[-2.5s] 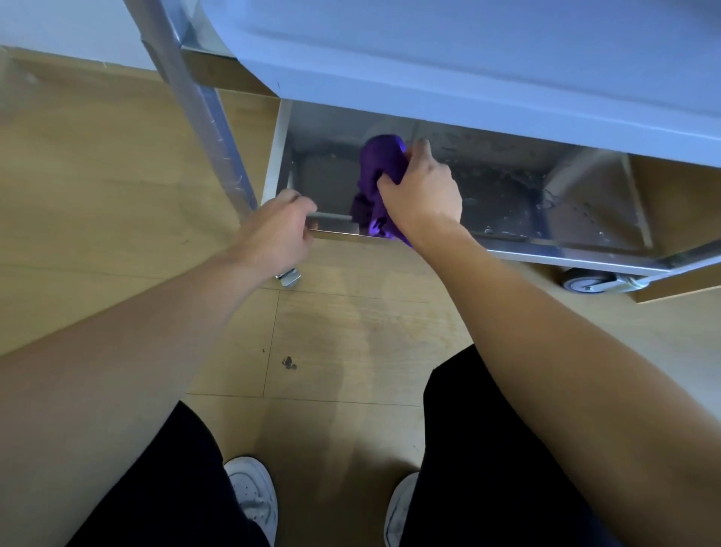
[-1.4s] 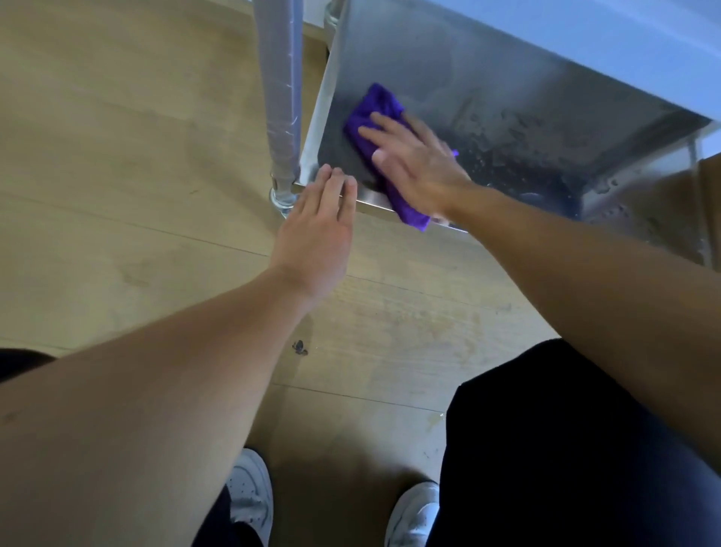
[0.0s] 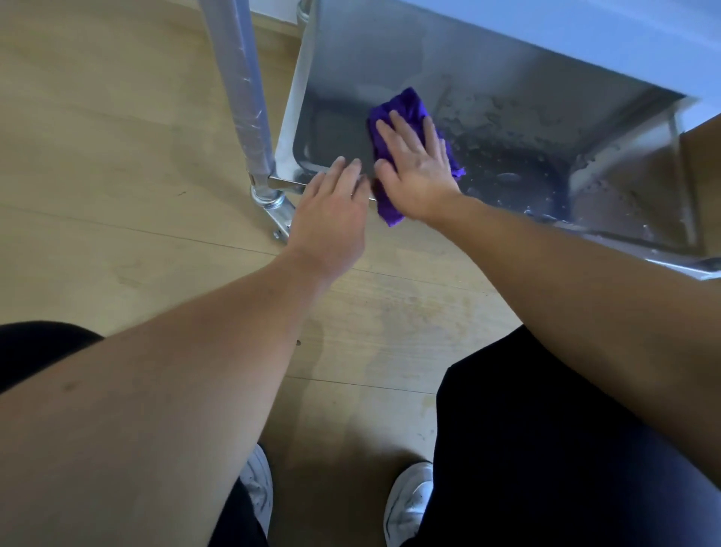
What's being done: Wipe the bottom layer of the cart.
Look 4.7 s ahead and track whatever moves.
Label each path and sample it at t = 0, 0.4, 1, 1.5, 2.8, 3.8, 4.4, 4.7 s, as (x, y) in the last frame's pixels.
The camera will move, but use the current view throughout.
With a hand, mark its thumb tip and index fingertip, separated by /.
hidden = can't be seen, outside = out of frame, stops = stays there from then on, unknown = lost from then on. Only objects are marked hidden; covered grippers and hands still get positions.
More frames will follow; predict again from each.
purple rag: (408, 149) (463, 154) (421, 148) (439, 157) (612, 209) (587, 210) (583, 202) (573, 195)
left hand: (350, 209)/(362, 166) (385, 219)/(393, 173) (380, 215)/(397, 172) (392, 221)/(396, 180) (482, 256)/(513, 209) (482, 278)/(505, 222) (481, 295)/(500, 228) (481, 285)/(507, 224)
right hand: (382, 162)/(381, 123) (438, 164)/(444, 128) (403, 165)/(397, 127) (428, 169)/(420, 133) (601, 217)/(606, 192) (577, 222)/(572, 194) (563, 213)/(565, 182) (553, 200)/(559, 172)

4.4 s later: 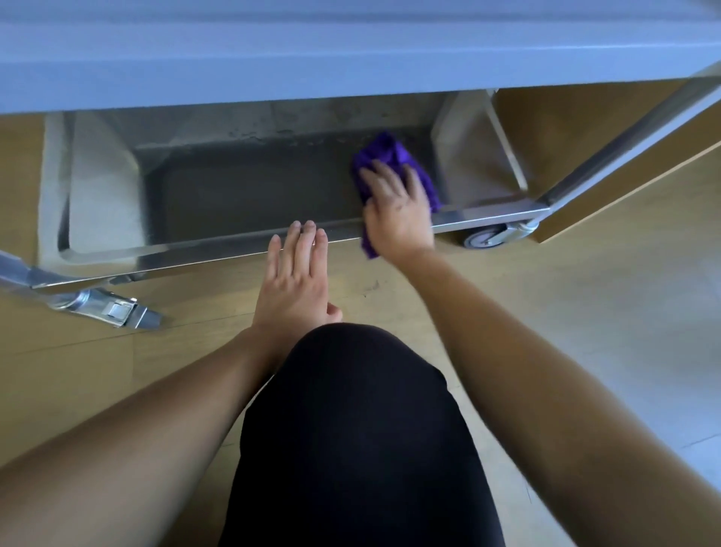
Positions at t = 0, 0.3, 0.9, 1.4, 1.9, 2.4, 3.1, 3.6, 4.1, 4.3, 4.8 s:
purple rag: (391, 184) (380, 180) (368, 157) (363, 152) (411, 151) (362, 134) (386, 112) (325, 121) (325, 128) (383, 129) (384, 141)
left hand: (324, 309)/(316, 237) (318, 300)/(319, 232) (265, 250)/(271, 221) (259, 228)/(265, 226) (295, 207)/(303, 201) (308, 205)/(321, 191) stops
right hand: (374, 201)/(369, 169) (361, 192)/(361, 161) (351, 160)/(356, 127) (351, 154)/(353, 125) (407, 149)/(406, 124) (355, 137)/(349, 112) (388, 114)/(381, 90) (323, 124)/(308, 102) (321, 137)/(308, 109) (386, 132)/(388, 98) (379, 145)/(386, 119)

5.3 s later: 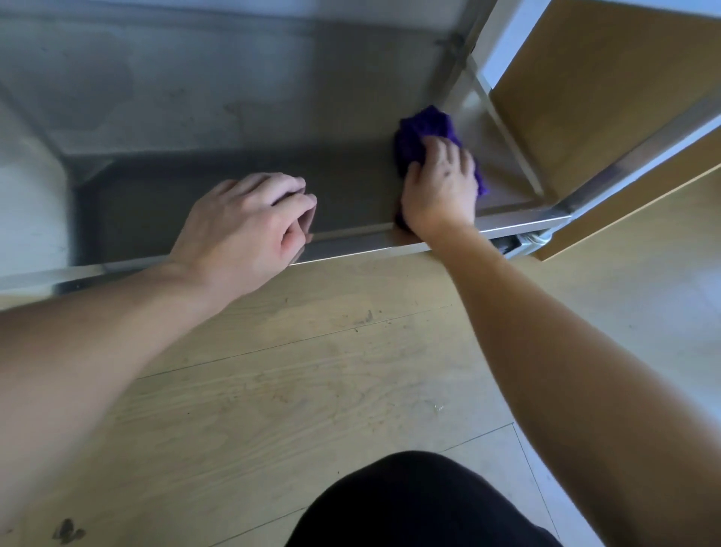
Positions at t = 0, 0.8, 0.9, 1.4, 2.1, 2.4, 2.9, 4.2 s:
purple rag: (431, 160) (200, 160) (267, 143) (188, 124) (256, 106) (184, 150) (287, 142) (48, 181)
left hand: (286, 214)/(304, 201) (105, 245)/(115, 223) (103, 244)/(115, 225) (103, 247)/(116, 232) (99, 242)/(117, 224) (103, 242)/(117, 221) (111, 243)/(118, 228) outside
right hand: (418, 162)/(431, 139) (190, 165)/(191, 113) (269, 147)/(285, 100) (193, 122)/(180, 83) (257, 105)/(257, 76) (187, 155)/(174, 124) (279, 146)/(277, 115) (72, 193)/(39, 159)

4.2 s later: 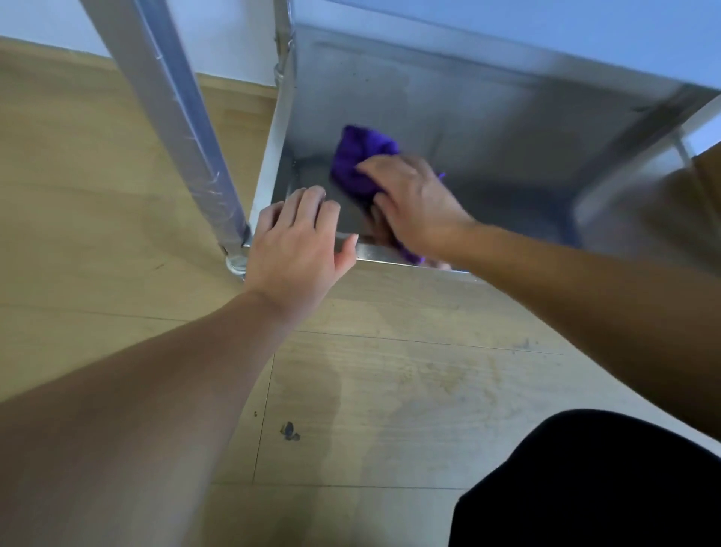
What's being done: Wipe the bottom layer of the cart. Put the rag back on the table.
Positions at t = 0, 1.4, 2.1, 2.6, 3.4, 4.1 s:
purple rag: (372, 180) (432, 284) hidden hidden hidden hidden
left hand: (345, 231)/(324, 218) (377, 252)/(377, 224) unknown
right hand: (387, 193)/(368, 165) (441, 242)/(419, 209) unknown

